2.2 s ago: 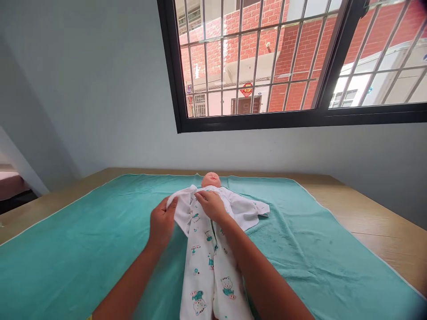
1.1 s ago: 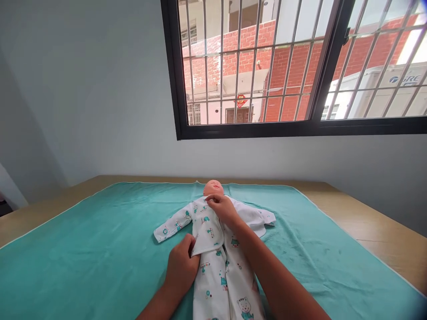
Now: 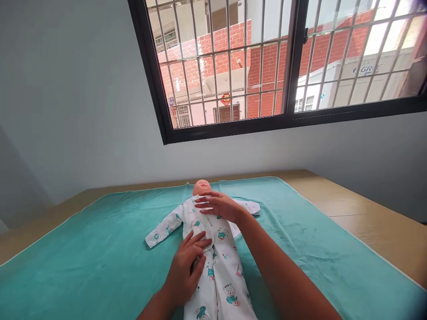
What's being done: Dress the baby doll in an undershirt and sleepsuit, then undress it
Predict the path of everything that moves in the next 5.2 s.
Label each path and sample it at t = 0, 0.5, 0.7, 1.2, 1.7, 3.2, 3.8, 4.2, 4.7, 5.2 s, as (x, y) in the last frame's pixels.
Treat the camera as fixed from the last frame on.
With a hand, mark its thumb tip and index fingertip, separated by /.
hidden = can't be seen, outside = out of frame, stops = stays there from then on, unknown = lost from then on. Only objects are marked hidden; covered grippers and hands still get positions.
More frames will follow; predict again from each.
left hand: (201, 257)/(204, 262) (207, 263)/(214, 265) (209, 264)/(215, 268) (209, 262)/(215, 266) (209, 262)/(214, 265) (205, 259)/(209, 246) (205, 258)/(209, 244) (201, 255)/(206, 241) (203, 255)/(207, 236) (211, 263)/(218, 243)
right hand: (208, 196)/(202, 195) (238, 214)/(243, 211) (239, 218)/(243, 214) (242, 216)/(240, 209) (243, 229)/(239, 227) (243, 216)/(238, 215) (201, 213)/(195, 209) (200, 225)/(197, 209) (206, 221)/(202, 214) (212, 211)/(211, 210)

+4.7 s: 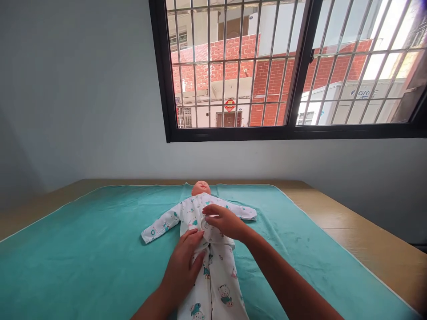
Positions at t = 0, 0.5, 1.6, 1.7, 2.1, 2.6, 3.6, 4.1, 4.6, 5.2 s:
left hand: (202, 252)/(206, 234) (210, 261)/(217, 242) (208, 263)/(218, 261) (207, 263)/(217, 261) (202, 251)/(211, 249) (205, 221)/(206, 224) (208, 216)/(205, 220) stops
right hand: (207, 219)/(203, 213) (213, 211)/(211, 210) (213, 229)/(218, 226) (214, 229)/(218, 226) (203, 222)/(212, 225) (208, 223)/(213, 226) (209, 216)/(215, 225) (208, 218)/(211, 229) (209, 220)/(210, 230) (206, 219)/(209, 225)

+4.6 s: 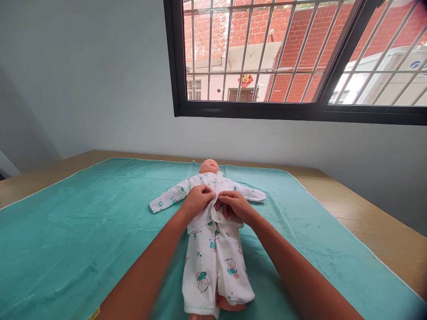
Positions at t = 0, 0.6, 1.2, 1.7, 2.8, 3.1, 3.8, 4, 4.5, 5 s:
left hand: (216, 195)/(212, 199) (217, 194)/(214, 199) (212, 194)/(215, 202) (213, 194)/(214, 199) (212, 195)/(214, 199) (213, 194)/(216, 196) (208, 195)/(211, 193) (205, 192)/(208, 183) (207, 188)/(211, 182) (212, 186)/(211, 187)
right hand: (219, 198)/(219, 209) (215, 198)/(217, 204) (216, 197)/(218, 204) (215, 196)/(218, 203) (214, 197)/(218, 202) (216, 196)/(219, 202) (215, 195)/(219, 195) (217, 197)/(219, 195) (209, 183)/(214, 189) (217, 180)/(219, 184)

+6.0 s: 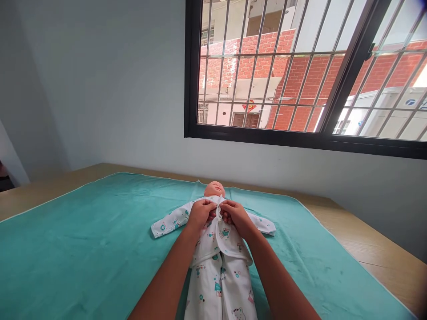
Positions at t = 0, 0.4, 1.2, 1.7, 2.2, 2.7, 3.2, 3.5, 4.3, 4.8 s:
left hand: (217, 205)/(216, 207) (220, 205)/(217, 208) (219, 209)/(220, 212) (221, 212)/(224, 211) (218, 214)/(220, 211) (219, 207)/(219, 208) (209, 207)/(210, 200) (208, 204)/(213, 198) (211, 199)/(211, 199) (212, 199)/(214, 198)
right hand: (220, 206)/(221, 210) (220, 204)/(221, 210) (220, 208)/(220, 210) (221, 208)/(221, 212) (220, 209)/(221, 210) (221, 205)/(221, 207) (221, 207)/(216, 205) (223, 202)/(220, 198) (214, 197)/(218, 199) (219, 196)/(217, 198)

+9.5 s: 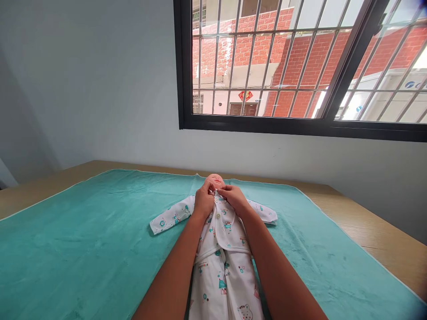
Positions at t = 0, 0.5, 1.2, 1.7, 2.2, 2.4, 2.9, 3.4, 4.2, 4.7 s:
left hand: (212, 194)/(215, 192) (213, 190)/(214, 186) (215, 191)/(212, 186) (216, 191)/(209, 185) (215, 191)/(209, 187) (215, 191)/(209, 187) (213, 192)/(209, 187) (215, 191)/(211, 186) (215, 189)/(211, 186) (211, 193)/(216, 189)

